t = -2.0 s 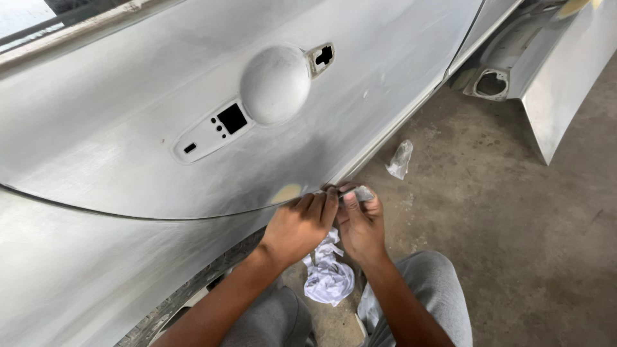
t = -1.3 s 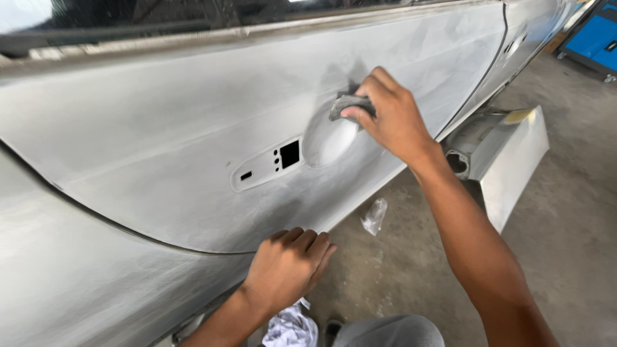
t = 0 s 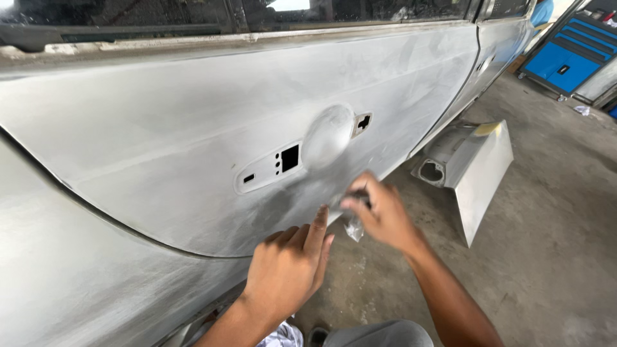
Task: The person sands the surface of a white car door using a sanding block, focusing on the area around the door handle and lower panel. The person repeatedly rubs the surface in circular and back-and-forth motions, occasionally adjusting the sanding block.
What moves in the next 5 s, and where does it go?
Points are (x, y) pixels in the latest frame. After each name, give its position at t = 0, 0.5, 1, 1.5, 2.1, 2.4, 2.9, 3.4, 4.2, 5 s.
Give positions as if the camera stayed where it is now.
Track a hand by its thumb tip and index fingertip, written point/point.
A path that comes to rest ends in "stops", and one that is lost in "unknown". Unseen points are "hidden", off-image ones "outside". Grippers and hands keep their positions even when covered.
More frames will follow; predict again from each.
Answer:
gray folded sandpaper: (353, 200) (359, 123) (358, 118) (361, 128) (361, 112) (361, 120) (355, 118) (351, 120) (320, 257) (302, 261)
left hand: (326, 242)/(319, 214) (328, 258)/(314, 252) (312, 263)/(307, 265) (297, 295)/(297, 276) (301, 270)/(303, 269) (300, 281)/(301, 266) (300, 273)/(304, 268) (302, 266)/(303, 257) (311, 249)/(303, 246) (309, 238)/(308, 238)
right hand: (344, 198)/(349, 198) (340, 126)/(372, 126) (341, 123)/(375, 125) (340, 130)/(377, 131) (346, 117)/(376, 127) (345, 123)/(371, 136) (340, 120)/(365, 134) (334, 119)/(364, 136) (310, 260)/(327, 243) (302, 265)/(298, 253)

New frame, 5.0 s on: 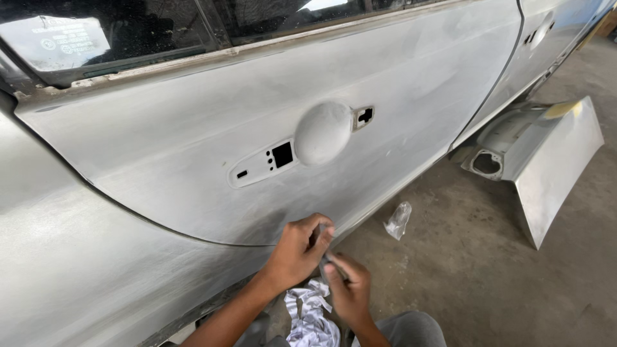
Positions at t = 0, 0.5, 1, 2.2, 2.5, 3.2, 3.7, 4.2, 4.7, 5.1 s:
gray folded sandpaper: (328, 255) (346, 276) (348, 289) (355, 262) (392, 217) (325, 125) (323, 133) (319, 142) (318, 135) (297, 153)
small dark sanding block: hidden (326, 248) (322, 251) (323, 243) (311, 230) (298, 239) (292, 243) (290, 244) (286, 254) (273, 259)
left hand: (331, 233)/(331, 233) (355, 249)/(335, 264) (350, 254)/(321, 264) (340, 233)/(322, 246) (333, 224)/(322, 222) (311, 231)/(309, 226) (305, 234)/(303, 230) (304, 236)/(302, 230) (297, 246)/(297, 244) (288, 249)/(289, 244)
right hand: (329, 260)/(326, 248) (373, 264)/(345, 263) (377, 289)/(345, 272) (365, 279)/(360, 254) (380, 210)/(382, 215) (332, 135)/(332, 125) (326, 143)/(327, 124) (329, 165)/(316, 144) (329, 164)/(317, 141) (306, 177)/(302, 153)

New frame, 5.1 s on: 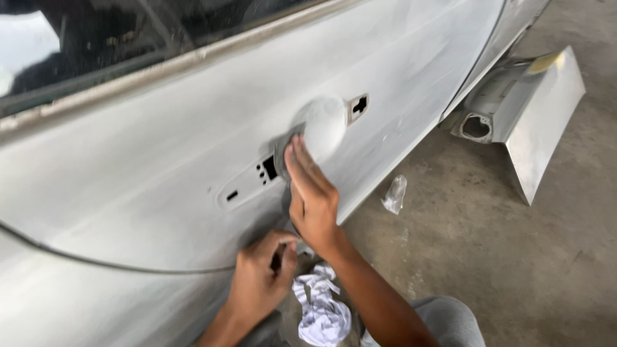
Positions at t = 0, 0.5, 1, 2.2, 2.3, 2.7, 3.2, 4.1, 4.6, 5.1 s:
gray folded sandpaper: (287, 147) (297, 110) (299, 113) (271, 137) (299, 89) (276, 142) (284, 135) (299, 91) (299, 137) (318, 110)
small dark sanding block: (277, 259) (259, 273) (225, 274) (188, 271) (203, 269) (195, 272) (199, 269) (204, 270) (219, 287) (230, 289)
left hand: (290, 248)/(291, 242) (273, 251)/(276, 249) (231, 253)/(243, 246) (203, 254)/(214, 247) (207, 252)/(220, 247) (209, 253)/(220, 248) (211, 248)/(221, 246) (212, 252)/(224, 247) (225, 268)/(235, 259) (233, 266)/(244, 260)
right hand: (300, 172)/(293, 147) (303, 150)/(302, 123) (254, 168)/(302, 112) (236, 219)/(272, 141) (242, 173)/(294, 110) (241, 211)/(278, 141) (244, 211)/(284, 138) (294, 101)/(300, 101) (295, 141)/(295, 134) (278, 199)/(312, 137)

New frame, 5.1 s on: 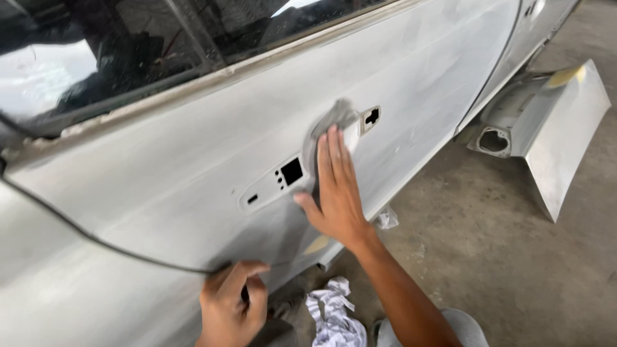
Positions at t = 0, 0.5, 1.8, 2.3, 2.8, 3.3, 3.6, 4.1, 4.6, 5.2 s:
gray folded sandpaper: (333, 122) (327, 146) (318, 135) (319, 129) (297, 126) (303, 108) (321, 123) (347, 125) (346, 131) (340, 118)
small dark sanding block: (245, 294) (254, 304) (240, 295) (231, 294) (232, 288) (229, 292) (226, 296) (251, 294) (257, 299) (260, 287)
left hand: (249, 272)/(259, 266) (258, 277)/(269, 271) (247, 273)/(255, 267) (240, 274)/(248, 268) (241, 270)/(248, 262) (234, 274)/(245, 267) (236, 276)/(246, 268) (262, 271)/(268, 263) (267, 271)/(275, 264) (266, 267)/(275, 261)
right hand: (293, 207)/(326, 148) (303, 215)/(330, 147) (287, 207)/(320, 146) (287, 211)/(318, 144) (296, 229)/(301, 149) (277, 204)/(304, 128) (286, 204)/(321, 139) (313, 194)/(342, 142) (318, 190)/(347, 139) (310, 181)/(341, 127)

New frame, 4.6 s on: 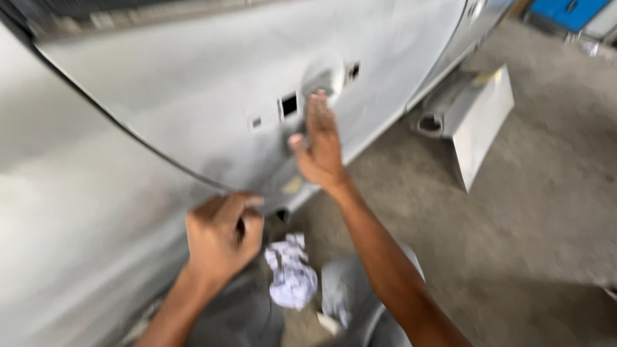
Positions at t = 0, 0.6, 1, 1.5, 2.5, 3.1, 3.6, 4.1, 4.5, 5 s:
gray folded sandpaper: (320, 89) (316, 75) (302, 85) (312, 71) (294, 64) (302, 68) (316, 72) (319, 75) (304, 101) (335, 79)
small dark sanding block: (240, 229) (241, 223) (214, 220) (195, 239) hidden (208, 241) (205, 234) (199, 234) (196, 238) (183, 250)
left hand: (250, 205)/(257, 199) (246, 205)/(254, 200) (226, 200)/(234, 198) (199, 217)/(213, 214) (206, 178)/(212, 176) (222, 218)/(233, 213) (213, 211)/(222, 205) (208, 216)/(221, 208) (199, 220)/(213, 212) (192, 219)/(203, 226)
right hand: (292, 142)/(319, 97) (286, 132)/(315, 85) (275, 153)/(301, 94) (272, 133)/(298, 80) (266, 148)/(284, 75) (260, 149)/(289, 87) (271, 146)/(299, 91) (277, 144)/(302, 93) (286, 149)/(300, 100) (287, 140)/(319, 89)

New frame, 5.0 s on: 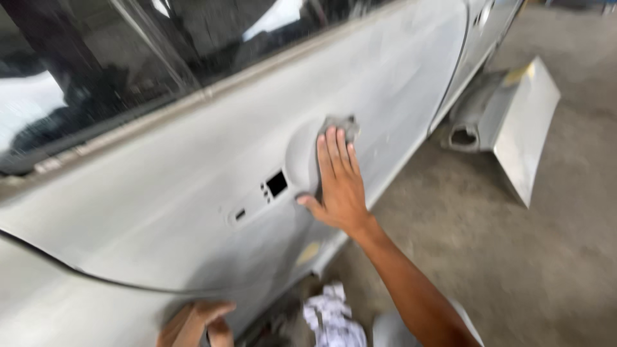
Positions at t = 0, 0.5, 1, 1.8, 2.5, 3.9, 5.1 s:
gray folded sandpaper: (338, 130) (334, 137) (322, 127) (337, 153) (379, 242) (318, 142) (309, 136)
small dark sanding block: (204, 338) hidden hidden (229, 342) hidden hidden hidden
left hand: (211, 301)/(223, 307) (233, 279)/(241, 267) (239, 300)/(244, 282) (236, 313)/(248, 303) (356, 261)/(336, 244) (323, 290)/(311, 268) (241, 272)/(247, 265)
right hand: (298, 202)/(325, 142) (304, 217)/(320, 150) (292, 224)/(306, 147) (324, 166)/(349, 136) (375, 236)/(372, 224) (312, 208)/(322, 144) (296, 220)/(313, 156)

